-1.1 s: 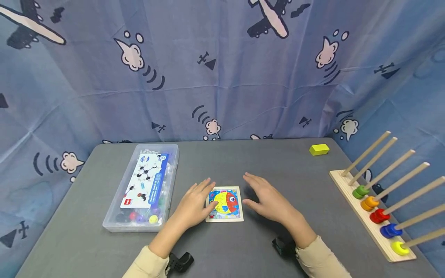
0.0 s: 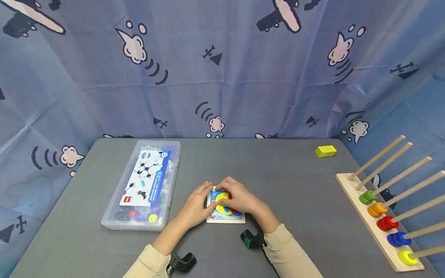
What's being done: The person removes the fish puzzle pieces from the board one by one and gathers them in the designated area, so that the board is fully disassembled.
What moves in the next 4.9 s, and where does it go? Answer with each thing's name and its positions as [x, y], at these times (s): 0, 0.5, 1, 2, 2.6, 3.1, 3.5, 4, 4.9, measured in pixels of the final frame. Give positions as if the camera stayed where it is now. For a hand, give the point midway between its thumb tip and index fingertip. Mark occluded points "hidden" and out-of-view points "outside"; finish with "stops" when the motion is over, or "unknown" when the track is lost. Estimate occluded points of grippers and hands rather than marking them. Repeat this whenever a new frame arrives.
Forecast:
blue corner puzzle piece with yellow patch: [216, 195] [216, 195] [216, 193] [219, 192] [239, 186] [262, 183] stops
right hand: [224, 196] [224, 197] [224, 195] [226, 191] [247, 183] [271, 182] [273, 184] [273, 184] [271, 179]

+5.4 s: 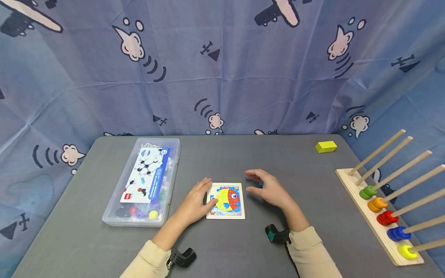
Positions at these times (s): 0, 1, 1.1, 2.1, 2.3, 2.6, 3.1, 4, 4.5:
blue, yellow and red edge puzzle piece: [225, 191] [225, 191] [225, 191] [224, 191] [225, 190] [225, 190] [225, 190] [228, 188] [246, 184]
right hand: [254, 180] [227, 191] [227, 192] [228, 192] [230, 190] [232, 190] [232, 189] [236, 187] [254, 183]

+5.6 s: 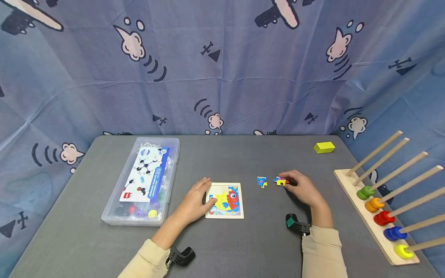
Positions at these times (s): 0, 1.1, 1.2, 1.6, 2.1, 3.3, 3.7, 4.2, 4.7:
right hand: [289, 180] [287, 173] [284, 173] [268, 173] [246, 179] [237, 195] stops

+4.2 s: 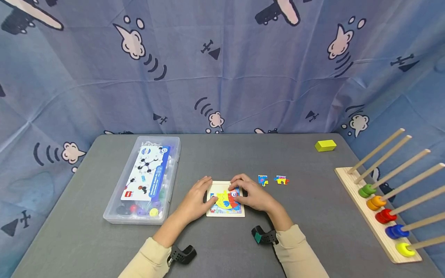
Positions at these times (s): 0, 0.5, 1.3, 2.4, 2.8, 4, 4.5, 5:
blue and red corner puzzle piece: [235, 191] [235, 190] [234, 190] [252, 185] [281, 180] [298, 182] stops
right hand: [238, 194] [238, 192] [240, 188] [258, 183] [288, 178] [306, 180] [307, 177] [290, 176]

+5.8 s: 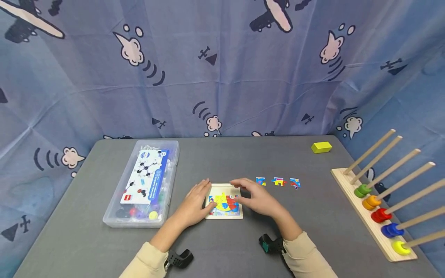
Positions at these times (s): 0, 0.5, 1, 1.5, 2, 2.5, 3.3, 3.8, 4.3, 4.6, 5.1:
yellow fish-tail puzzle piece: [216, 200] [216, 200] [214, 201] [215, 200] [215, 200] [215, 200] [233, 194] [260, 193] [264, 196] stops
right hand: [240, 190] [220, 198] [220, 200] [221, 201] [221, 199] [222, 200] [240, 194] [264, 193] [269, 195] stops

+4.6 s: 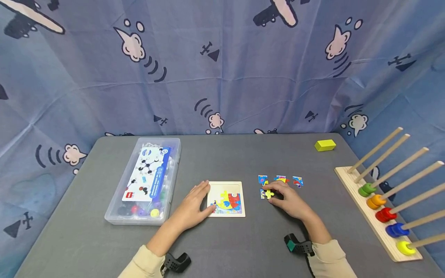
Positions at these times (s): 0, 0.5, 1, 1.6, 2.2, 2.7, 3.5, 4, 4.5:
right hand: [272, 194] [272, 193] [273, 190] [266, 190] [245, 194] [232, 194] stops

